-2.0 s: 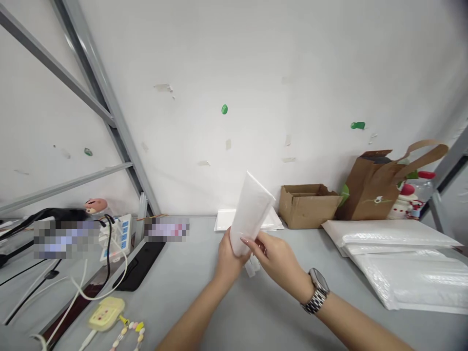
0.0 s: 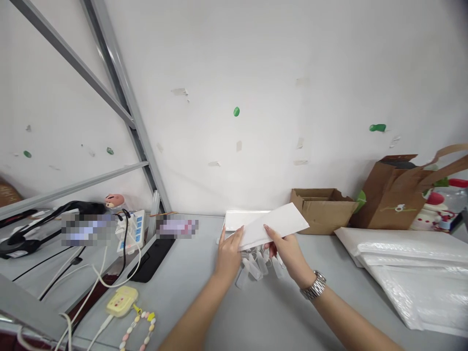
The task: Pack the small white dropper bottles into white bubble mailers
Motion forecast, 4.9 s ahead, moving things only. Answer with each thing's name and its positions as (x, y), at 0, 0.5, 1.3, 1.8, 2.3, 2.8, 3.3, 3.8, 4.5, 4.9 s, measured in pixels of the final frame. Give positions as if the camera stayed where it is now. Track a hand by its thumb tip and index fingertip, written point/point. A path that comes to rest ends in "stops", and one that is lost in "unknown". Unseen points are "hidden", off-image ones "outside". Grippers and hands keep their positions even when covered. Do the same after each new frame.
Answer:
white bubble mailer: (271, 225) (259, 218) (237, 218) (237, 218) (237, 218) (237, 218) (237, 218) (237, 218) hidden hidden
white bubble mailer: (406, 244) (406, 244) (408, 242) (336, 227) (262, 211) (285, 195) (281, 210) (269, 215) (257, 218) (257, 218)
white bubble mailer: hidden hidden hidden hidden hidden hidden (405, 246) (405, 246) (405, 246) (377, 237)
left hand: (234, 246)/(243, 225) (246, 245)/(234, 232) (253, 247)/(243, 234) (286, 287)/(254, 229) (266, 254)/(248, 225) (268, 256)/(244, 227) (266, 254)/(241, 221) (235, 241)/(246, 222) (276, 278)/(257, 241) (269, 272)/(261, 240)
right hand: (265, 224)/(267, 241) (269, 223)/(271, 227) (388, 240)/(393, 250) unknown

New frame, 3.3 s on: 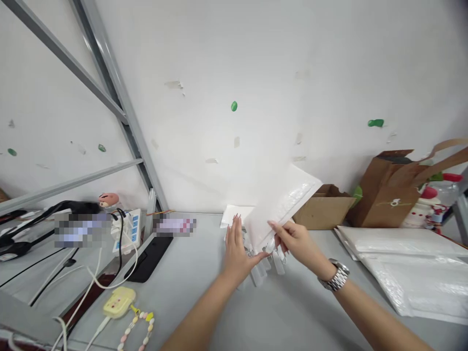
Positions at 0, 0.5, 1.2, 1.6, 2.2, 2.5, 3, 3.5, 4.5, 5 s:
white bubble mailer: (282, 207) (268, 212) (257, 215) stops
white bubble mailer: (401, 241) (401, 241) (401, 241) (372, 232) (322, 217) (275, 217) (278, 201) (307, 192) (287, 199) (271, 218)
left hand: (266, 251)/(240, 218) (234, 238)/(245, 220) (275, 274)/(256, 238) (269, 269)/(260, 237) (277, 272)/(253, 227) (266, 254)/(249, 223) (262, 255)/(244, 222) (265, 257)/(243, 222) (238, 225)/(234, 216) (244, 226)/(242, 223)
right hand: (271, 223)/(279, 245) (257, 218)/(257, 224) (333, 232)/(334, 240) unknown

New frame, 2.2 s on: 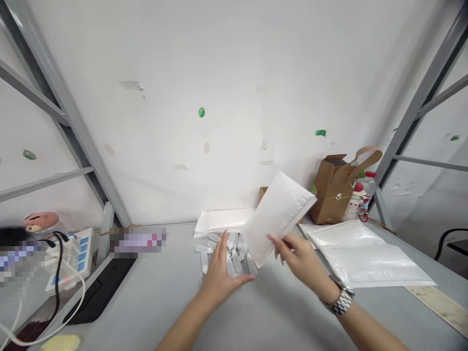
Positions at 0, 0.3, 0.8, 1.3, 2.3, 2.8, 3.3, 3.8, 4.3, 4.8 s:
white bubble mailer: (276, 217) (240, 222) (242, 206) (266, 195) (250, 202) (240, 222) (226, 220) stops
left hand: (249, 274)/(226, 232) (239, 257)/(221, 228) (236, 259)/(217, 228) (239, 260)/(216, 228) (210, 232)/(206, 223) (215, 233)/(215, 230) (190, 231)/(196, 231) (203, 238)/(201, 236) (212, 241)/(209, 237) (212, 241)/(210, 238)
right hand: (273, 237)/(279, 254) (240, 241)/(244, 256) (243, 218)/(249, 232) (260, 215)/(265, 232) (256, 216)/(258, 232) (249, 221)/(256, 241) (244, 211)/(241, 213) (279, 230)/(276, 228) (378, 261)/(361, 245) (369, 260)/(353, 250)

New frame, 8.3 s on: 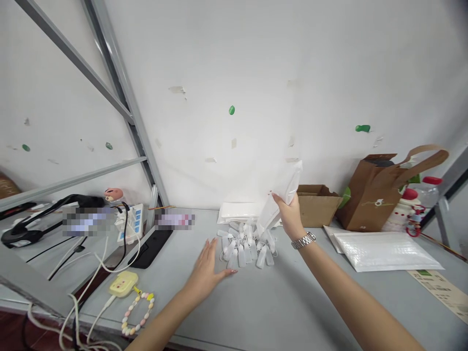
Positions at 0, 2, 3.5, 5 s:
white bubble mailer: (388, 252) (388, 252) (319, 221) (277, 195)
left hand: (231, 268)/(215, 239) (189, 249)/(170, 229) (252, 245)/(248, 228) (233, 226)/(235, 226)

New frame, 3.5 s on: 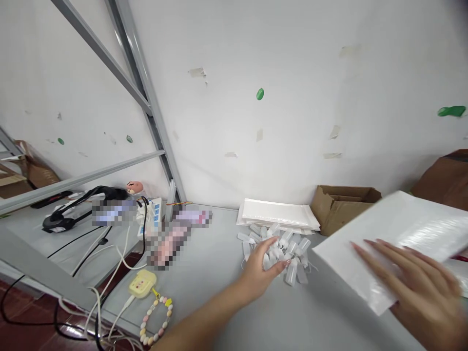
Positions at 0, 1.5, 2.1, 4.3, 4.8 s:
white bubble mailer: (391, 244) (316, 201) (285, 208) (283, 214) (283, 214)
left hand: (285, 261)/(278, 237) (258, 233)/(259, 232) (265, 236)/(263, 229) (186, 250)/(174, 231) (192, 252)/(177, 233)
right hand: (373, 273)/(348, 251) (311, 194)/(310, 182) (295, 199)/(286, 196) unknown

